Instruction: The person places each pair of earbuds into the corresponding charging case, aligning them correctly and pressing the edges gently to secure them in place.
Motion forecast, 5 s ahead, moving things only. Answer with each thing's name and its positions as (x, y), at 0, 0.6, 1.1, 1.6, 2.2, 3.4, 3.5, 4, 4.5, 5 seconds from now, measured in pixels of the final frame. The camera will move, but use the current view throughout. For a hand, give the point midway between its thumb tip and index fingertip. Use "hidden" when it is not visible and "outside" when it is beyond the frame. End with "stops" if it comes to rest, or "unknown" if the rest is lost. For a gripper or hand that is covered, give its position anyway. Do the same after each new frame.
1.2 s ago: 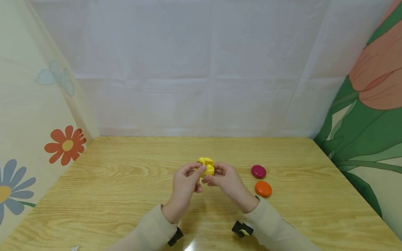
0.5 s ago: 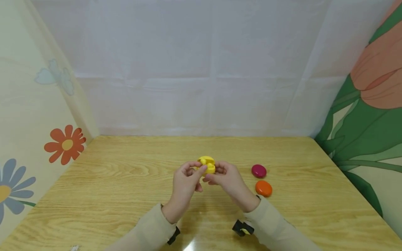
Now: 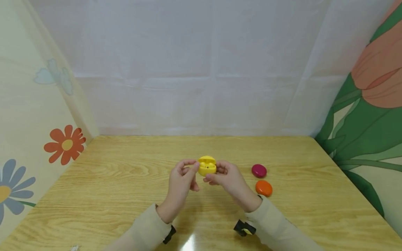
yellow earbud charging case: (207, 166) (209, 169) (212, 170) (214, 170) (216, 172) (226, 171) (228, 171) (234, 167) (239, 164) (242, 163)
left hand: (201, 164) (203, 161) (205, 163) (212, 171) (216, 173) (226, 171) (227, 171) (233, 168) (239, 165) (241, 163)
right hand: (210, 172) (212, 174) (214, 173) (218, 171) (221, 172) (234, 170) (235, 170) (241, 168) (247, 165) (249, 163)

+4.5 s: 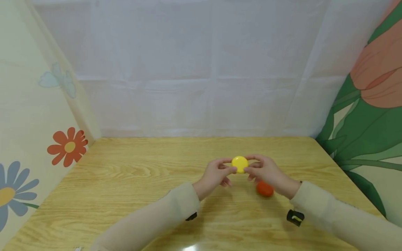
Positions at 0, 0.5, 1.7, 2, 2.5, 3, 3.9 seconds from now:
yellow earbud charging case: (240, 165) (243, 163) (251, 155) (251, 156) (255, 155) stops
left hand: (240, 165) (242, 163) (250, 156) (251, 156) (254, 156) stops
right hand: (248, 165) (251, 164) (259, 155) (260, 156) (263, 155) stops

